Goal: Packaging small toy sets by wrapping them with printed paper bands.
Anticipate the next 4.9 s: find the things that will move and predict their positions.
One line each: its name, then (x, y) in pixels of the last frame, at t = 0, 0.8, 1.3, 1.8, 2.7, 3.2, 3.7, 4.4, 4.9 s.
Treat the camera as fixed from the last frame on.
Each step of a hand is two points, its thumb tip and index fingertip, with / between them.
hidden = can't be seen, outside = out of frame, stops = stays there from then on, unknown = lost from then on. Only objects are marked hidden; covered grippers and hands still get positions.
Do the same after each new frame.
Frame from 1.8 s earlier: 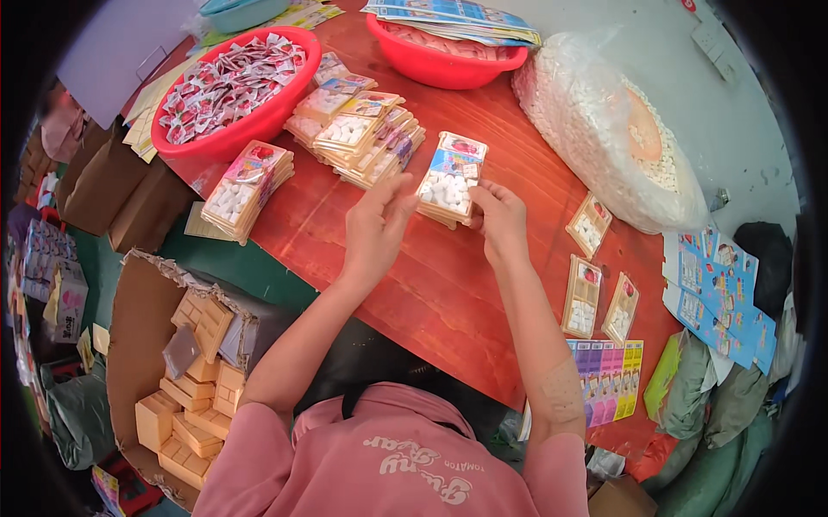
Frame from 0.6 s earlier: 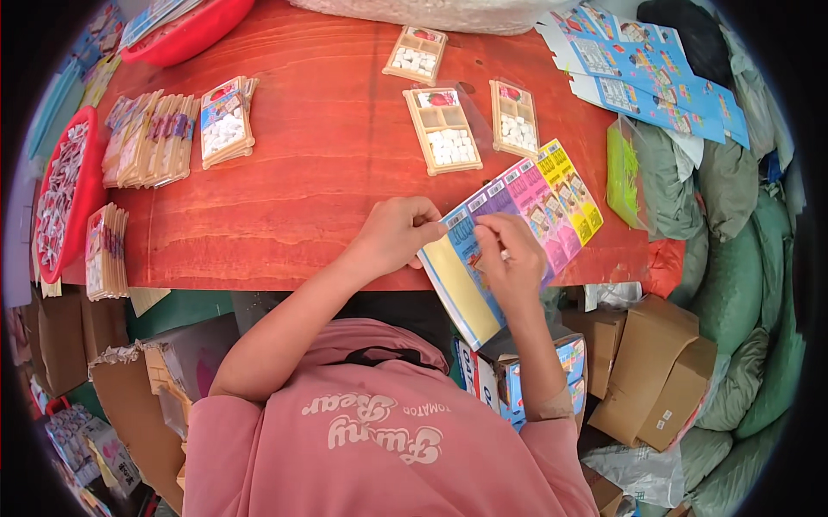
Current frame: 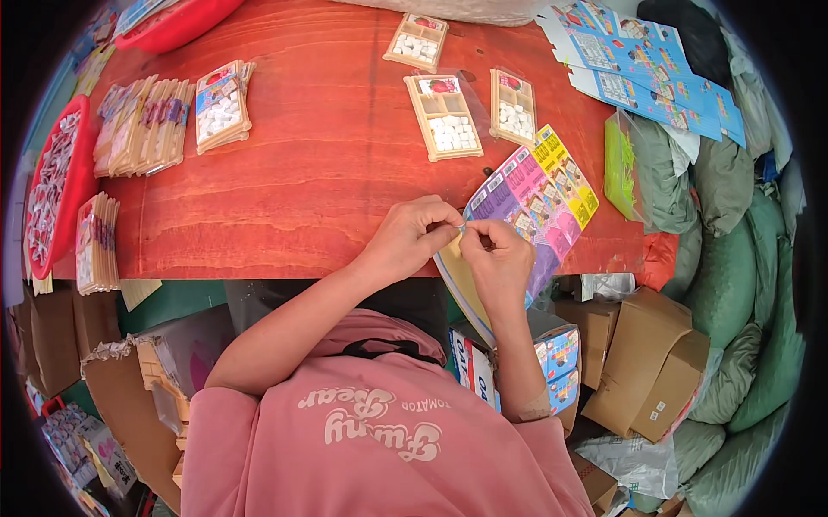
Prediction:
sheet of colorful sticker bands: (516, 229) (519, 264) (554, 232) (547, 240) stops
blue printed band: (467, 235) (486, 280) (662, 242) (575, 197) (527, 146) (287, 255) (258, 237) (230, 284) (215, 303)
beige toy tray with white pieces: (444, 116) (444, 116) (444, 116) (435, 119) (382, 159) (299, 240) (302, 243) (259, 280) (248, 288)
purple printed band: (488, 212) (507, 293) (549, 234) (546, 242) stops
purple printed band: (507, 207) (525, 293) (563, 226) (560, 234) stops
left hand: (453, 231)/(455, 226) (474, 225)/(473, 223) (512, 204)/(504, 196) (452, 169)/(465, 131) (409, 207)/(393, 180) (327, 301)/(285, 240) (264, 228)/(252, 205) (239, 280)/(226, 278) (224, 285)/(219, 281)
right hand: (471, 233)/(469, 232) (484, 237)/(487, 217) (673, 251)/(670, 250) (624, 217)/(627, 218) (589, 166)/(603, 146) (421, 168)/(427, 123) (355, 192)/(384, 170) (303, 246)/(318, 225) (291, 254)/(307, 235)

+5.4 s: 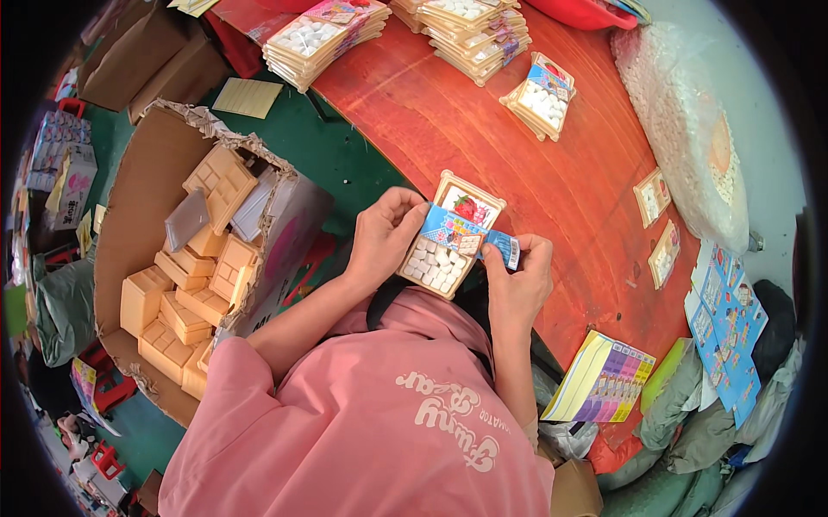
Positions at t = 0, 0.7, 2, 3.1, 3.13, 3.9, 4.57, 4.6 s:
sheet of colorful sticker bands: (599, 380) (599, 380) (599, 380) (599, 380) (599, 380) (588, 383) (613, 359) (613, 359)
blue printed band: (459, 234) (467, 235) (449, 206) (561, 82) (565, 86) (556, 78) stops
beige toy tray with white pieces: (450, 235) (459, 238) (442, 219) (556, 91) (560, 95) (551, 89) stops
purple printed band: (598, 380) (598, 380) (598, 380) (598, 380) (598, 380) (584, 378) (617, 339) (618, 339)
purple printed band: (611, 383) (611, 383) (611, 383) (611, 383) (611, 383) (596, 386) (628, 344) (628, 344)
left hand: (426, 207)/(421, 210) (443, 230)/(432, 218) (439, 211)/(447, 245) (506, 160)/(504, 165) (511, 164)/(507, 168) (586, 346)/(594, 325) (597, 325)/(594, 325) (598, 325)/(596, 326)
right hand: (489, 247)/(513, 247) (491, 246)/(514, 247) (457, 212)/(460, 224) (567, 104)/(557, 107) (567, 107)/(558, 109) (616, 359)/(627, 351) (608, 342)/(610, 339) (607, 343)/(609, 341)

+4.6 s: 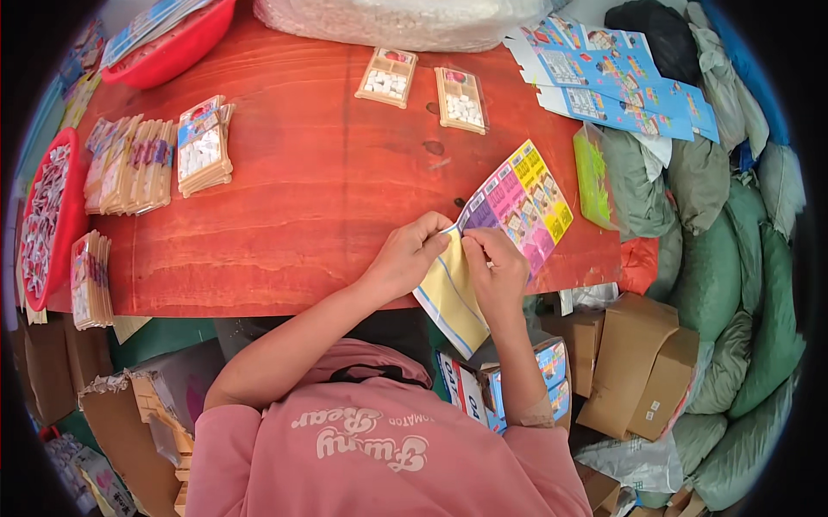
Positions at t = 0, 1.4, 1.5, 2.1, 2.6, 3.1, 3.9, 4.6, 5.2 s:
sheet of colorful sticker bands: (494, 246) (481, 236) (483, 232) (504, 246) stops
beige toy tray with white pieces: (387, 76) (387, 76) (387, 76) (388, 78) (289, 264) (271, 297) (269, 310) (261, 320) (260, 323)
purple printed band: (477, 226) (528, 257) (605, 266) (537, 214) (397, 237) (269, 290) (261, 305) (254, 315) (256, 318)
purple printed band: (492, 220) (492, 223) (496, 224) (514, 246) stops
left hand: (445, 236)/(448, 236) (448, 220)/(440, 219) (454, 215)/(442, 216) (411, 101)/(404, 70) (355, 296)/(300, 250) (264, 307)/(241, 271) (241, 315)/(233, 318) (235, 320)/(234, 319) (241, 324)/(259, 315)
right hand: (470, 241)/(471, 236) (564, 231)/(563, 230) (631, 250)/(623, 248) (589, 213)/(590, 214) (464, 202)/(474, 170) (333, 229)/(341, 204) (301, 274)/(310, 253) (291, 284)/(297, 265) (290, 277)/(299, 263)

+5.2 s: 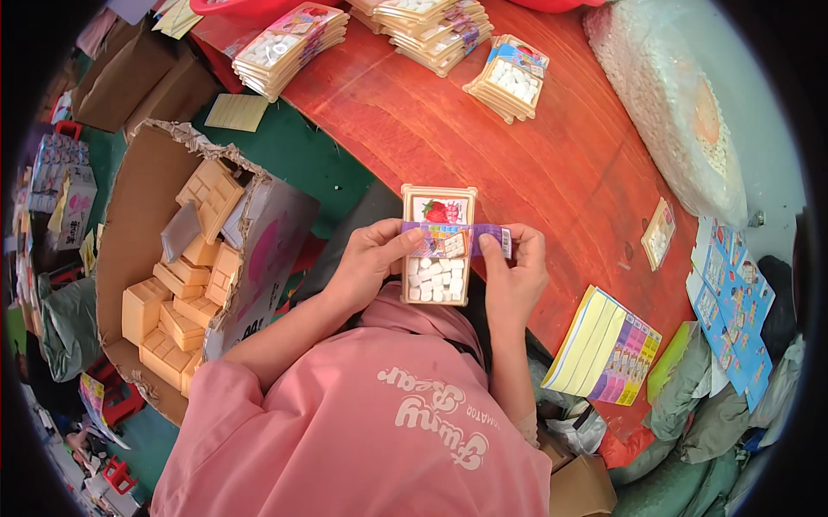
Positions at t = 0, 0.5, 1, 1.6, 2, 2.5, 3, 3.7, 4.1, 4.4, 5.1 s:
sheet of colorful sticker bands: (603, 348) (603, 348) (603, 348) (603, 348) (603, 348) (601, 364) (564, 326) (563, 341) (564, 349) (568, 351) (580, 352)
beige toy tray with white pieces: (437, 246) (416, 237) (442, 203) (526, 70) stops
beige toy tray with white pieces: (659, 234) (659, 234) (659, 234) (659, 234) (654, 224) (633, 230) (545, 163) stops
purple printed band: (446, 240) (422, 223) (443, 189) (530, 59) (522, 54) stops
purple printed band: (615, 357) (615, 357) (615, 357) (615, 357) (604, 352) (590, 344) (572, 336) (573, 345) (579, 332) (585, 325) (594, 329)
left hand: (415, 228)/(428, 235) (416, 224)/(447, 241) (415, 169)/(441, 174) (482, 154)/(486, 152) (577, 295)/(587, 271) (559, 350)/(584, 323) (512, 260)/(538, 263) (574, 287)/(568, 278) (580, 302)/(571, 299) (583, 307)/(581, 306) (586, 312)/(591, 312)
right hand: (487, 237)/(503, 234) (440, 223)/(448, 219) (465, 226)/(468, 212) (548, 85)/(542, 91) (654, 194)/(653, 208) (622, 216)/(641, 208) (568, 200)/(586, 178) (608, 300)/(611, 302) (589, 317)/(590, 313) (588, 320)/(588, 318) (594, 326)/(590, 325)

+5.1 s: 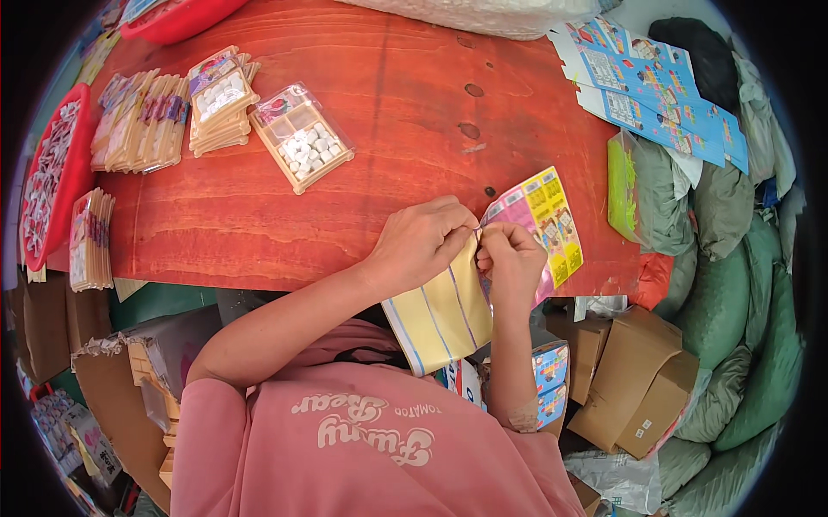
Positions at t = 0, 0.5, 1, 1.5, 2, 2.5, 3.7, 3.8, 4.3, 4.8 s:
sheet of colorful sticker bands: (483, 273) (487, 269) (484, 279) (485, 263) (466, 264) stops
beige toy tray with white pieces: (301, 137) (301, 137) (301, 137) (301, 137) (302, 134) (291, 225) (265, 234) (265, 234) (283, 226) (296, 221)
purple printed band: (485, 237) (490, 238) (500, 273) (680, 278) (542, 213) (358, 251) (205, 241) (199, 249) (315, 185) (253, 224)
left hand: (459, 228)/(465, 224) (463, 231)/(469, 224) (488, 229)/(473, 233) (459, 229)/(452, 225) (354, 168)/(320, 118) (342, 288)/(304, 220) (238, 234)/(223, 196) (241, 242)/(221, 199) (298, 284)/(292, 256) (313, 282)/(310, 274)
right hand: (488, 229)/(483, 232) (489, 232)/(485, 233) (517, 236)/(514, 212) (664, 278)/(662, 271) (614, 198)/(610, 198) (481, 185)/(494, 147) (351, 167)/(373, 147) (359, 166)/(380, 144) (426, 148)/(438, 126) (381, 161)/(386, 141)

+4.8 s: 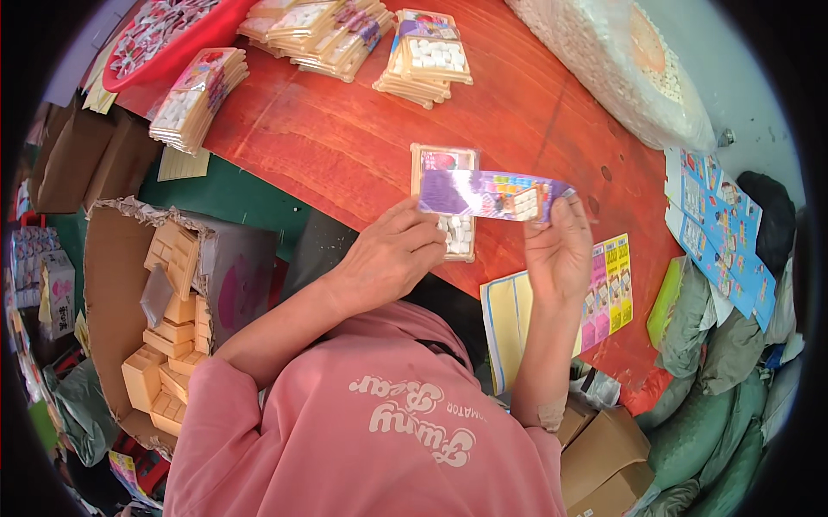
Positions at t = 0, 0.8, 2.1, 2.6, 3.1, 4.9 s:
sheet of colorful sticker bands: (560, 308) (560, 308) (560, 308) (560, 308) (560, 308) (692, 229)
beige toy tray with white pieces: (444, 203) (442, 202) (383, 233) (365, 239) (357, 249) (404, 209)
purple printed band: (493, 196) (473, 180) (391, 221) (372, 227) (352, 230) (395, 198)
left hand: (429, 263)/(435, 255) (402, 174)/(393, 157) (337, 231)/(326, 226) (344, 238)/(344, 233) (318, 240)/(353, 231) (375, 196)/(399, 193)
right hand: (560, 202)/(565, 188) (544, 185)/(536, 168) (428, 214)/(456, 195) (401, 219)/(430, 200) (381, 205)/(391, 207) (690, 285)/(678, 267)

